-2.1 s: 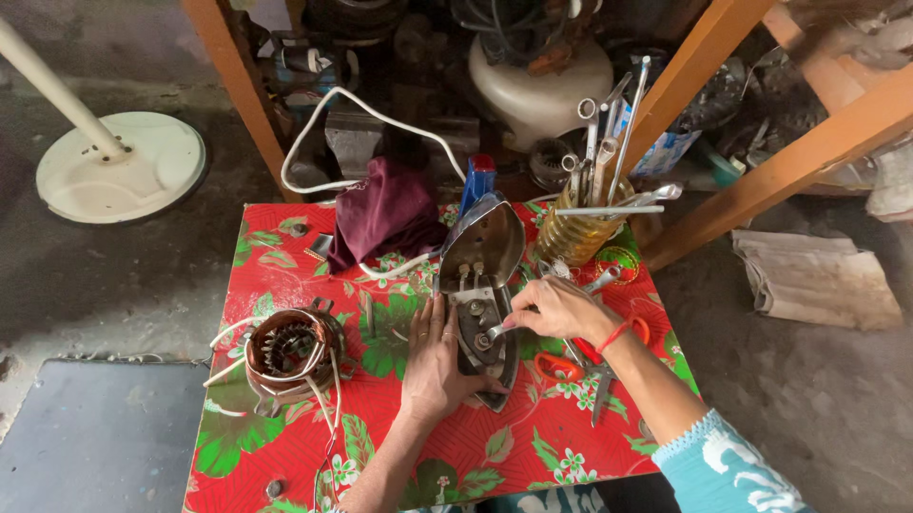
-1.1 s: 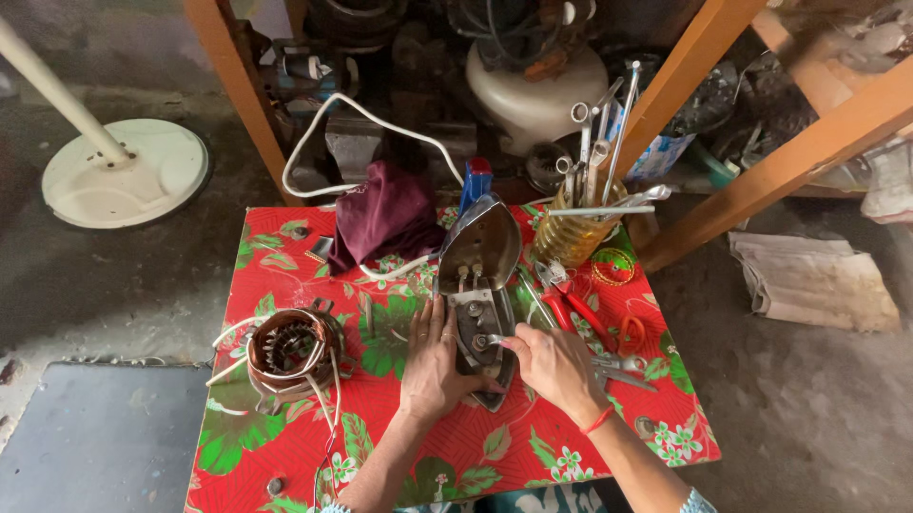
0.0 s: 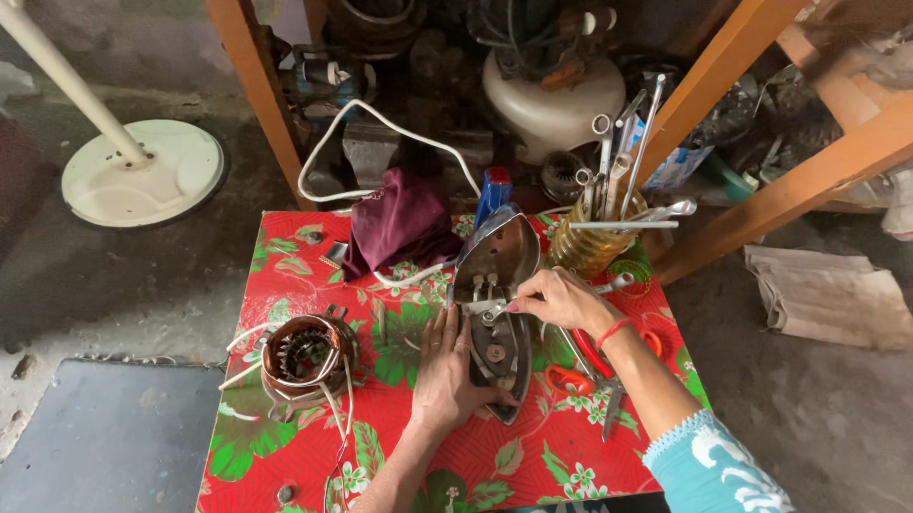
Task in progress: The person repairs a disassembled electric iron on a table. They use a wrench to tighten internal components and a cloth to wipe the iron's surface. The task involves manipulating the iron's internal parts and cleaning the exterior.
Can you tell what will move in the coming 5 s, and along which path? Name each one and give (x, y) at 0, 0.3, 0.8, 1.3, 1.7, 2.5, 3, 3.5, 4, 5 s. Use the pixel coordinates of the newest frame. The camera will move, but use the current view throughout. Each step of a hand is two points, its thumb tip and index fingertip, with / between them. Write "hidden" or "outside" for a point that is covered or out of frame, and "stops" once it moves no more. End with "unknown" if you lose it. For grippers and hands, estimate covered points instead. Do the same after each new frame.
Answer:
silver ring wrench: (556, 298) (560, 313) (560, 332) (552, 355) (552, 352) (557, 298) (556, 291) (555, 292) (561, 310) (572, 325)
right hand: (511, 308)/(522, 305) (509, 311)/(522, 313) (504, 312)/(523, 324) (504, 318)/(516, 334) (510, 318)/(521, 334) (513, 306)/(519, 303) (513, 306)/(516, 304) (505, 304)/(520, 306) (505, 306)/(520, 314) (527, 310)/(543, 329)

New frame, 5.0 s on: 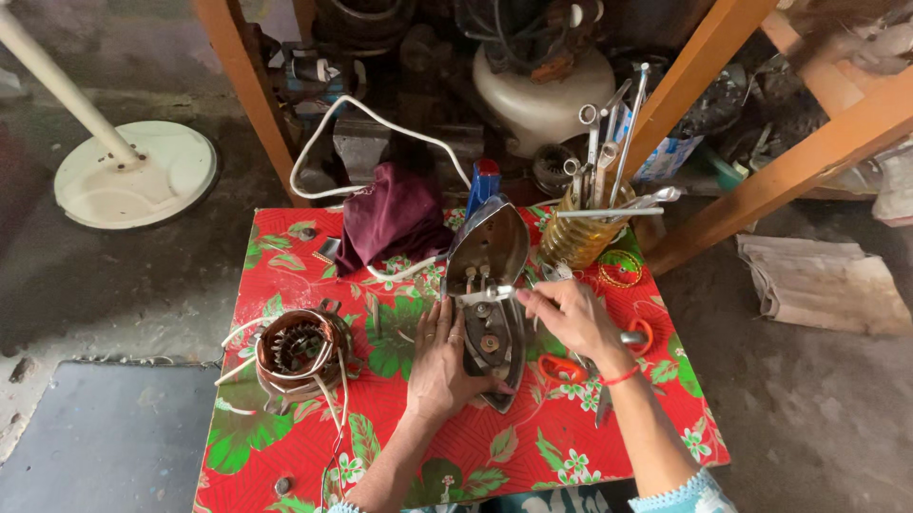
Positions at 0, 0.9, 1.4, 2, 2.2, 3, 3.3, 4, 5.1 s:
silver ring wrench: (565, 315) (556, 313) (557, 323) (558, 321) (559, 324) (561, 334) (567, 306) (551, 295) (553, 309)
left hand: (505, 389)/(454, 301) (505, 389)/(452, 302) (513, 409)/(453, 312) (530, 393)/(447, 328) (528, 389)/(447, 328) (526, 387)/(446, 330) stops
right hand: (520, 301)/(536, 320) (508, 331)/(525, 326) (504, 335)/(528, 335) (501, 332)/(530, 333) (501, 333)/(529, 335) (501, 335)/(528, 338) (513, 297)/(537, 309) (495, 300)/(515, 302) (494, 300)/(516, 308)

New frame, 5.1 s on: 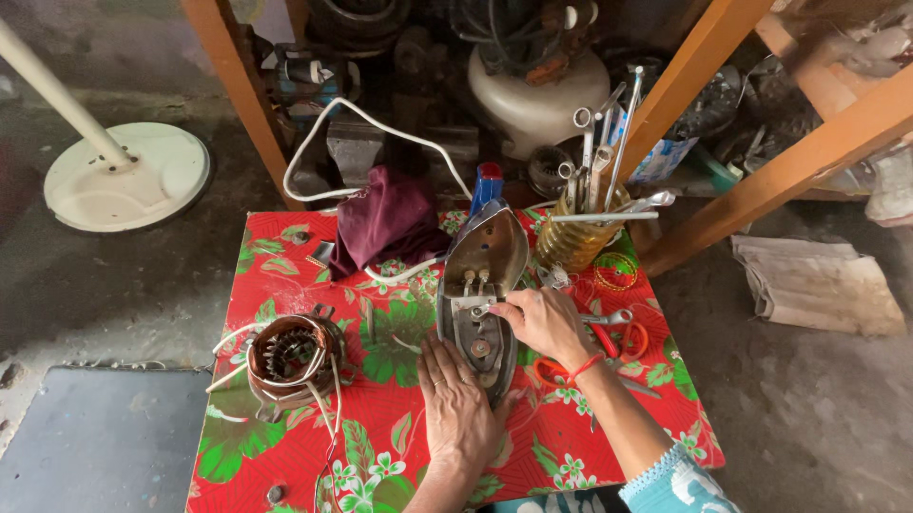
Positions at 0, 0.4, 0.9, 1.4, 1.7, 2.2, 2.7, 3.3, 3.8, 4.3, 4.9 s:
right hand: (493, 305)/(514, 313) (491, 304)/(515, 316) (492, 304)/(513, 315) (491, 305)/(510, 314) (494, 308)/(515, 317) (494, 307)/(507, 313) (494, 307)/(508, 315) (511, 310)/(528, 317) (502, 341)/(521, 336) (500, 338)/(522, 332) (501, 337)/(517, 327)

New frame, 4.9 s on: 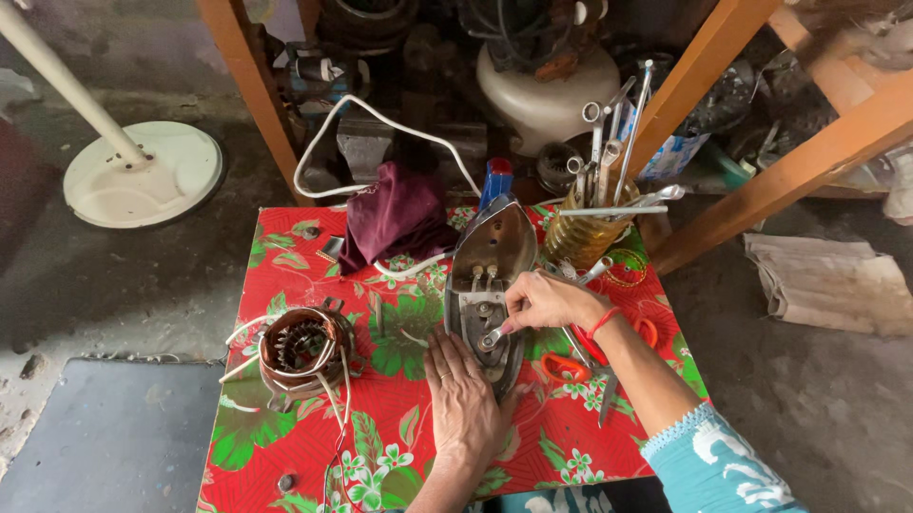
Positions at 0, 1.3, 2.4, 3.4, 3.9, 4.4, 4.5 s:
silver ring wrench: (548, 302) (547, 307) (543, 298) (541, 302) (573, 313) (564, 317) (564, 317)
right hand: (505, 333)/(521, 323) (501, 328)/(518, 323) (498, 319)/(506, 316) (489, 328)/(509, 320) (557, 288)/(561, 286) (525, 313)/(525, 288) (524, 323)/(517, 294)

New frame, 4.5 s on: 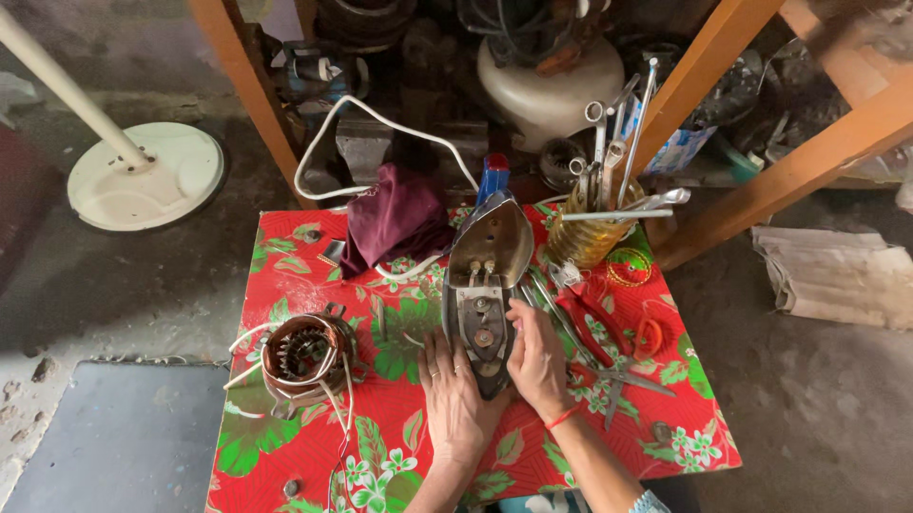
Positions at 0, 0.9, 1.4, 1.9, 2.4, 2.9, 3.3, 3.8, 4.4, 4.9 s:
left hand: (512, 389)/(450, 331) (507, 385)/(450, 336) (490, 369)/(443, 312) (502, 235)/(484, 173) (526, 186)/(493, 174) (516, 177)/(517, 172) (515, 196)/(511, 184) (528, 230)/(508, 193) (519, 225)/(501, 187) (495, 243)/(470, 202)
right hand: (526, 325)/(518, 297) (531, 333)/(533, 306) (534, 330)/(537, 303) (527, 332)/(530, 302) (526, 333)/(528, 301) (520, 329)/(525, 306) stops

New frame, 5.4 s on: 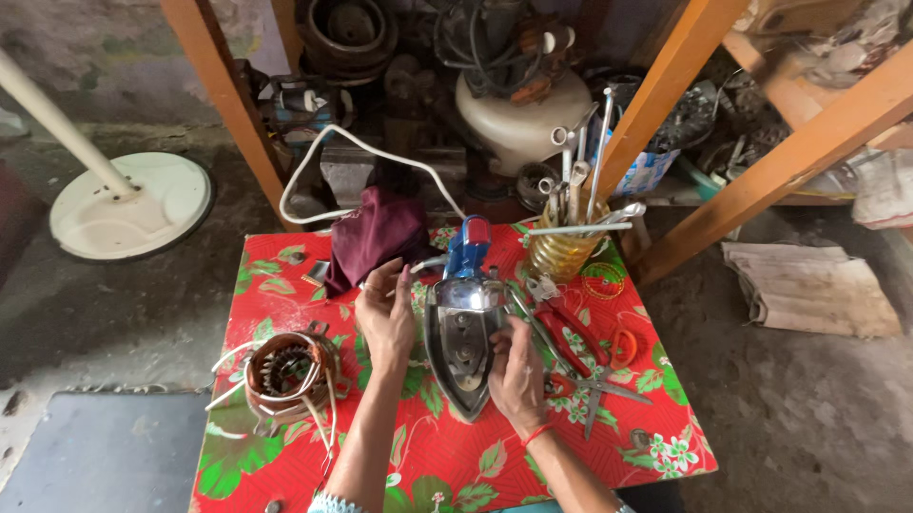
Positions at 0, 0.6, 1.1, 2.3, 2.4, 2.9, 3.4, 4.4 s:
maroon cloth: (379, 235) (380, 240) (352, 194) (528, 374) (533, 368) (580, 358) (465, 342) (462, 403)
left hand: (410, 273)/(400, 262) (397, 234)/(367, 205) (319, 214)/(320, 171) (456, 381)/(450, 369) (447, 332)/(427, 310) (500, 244)/(492, 219) (506, 245)/(493, 231) (499, 242)/(486, 228)
right hand: (507, 349)/(506, 320) (502, 343)/(499, 324) (492, 351)/(494, 332) (543, 396)/(540, 373) (548, 389)/(543, 378) (564, 394)/(571, 368) (454, 349)/(472, 319) (474, 445)/(446, 400)

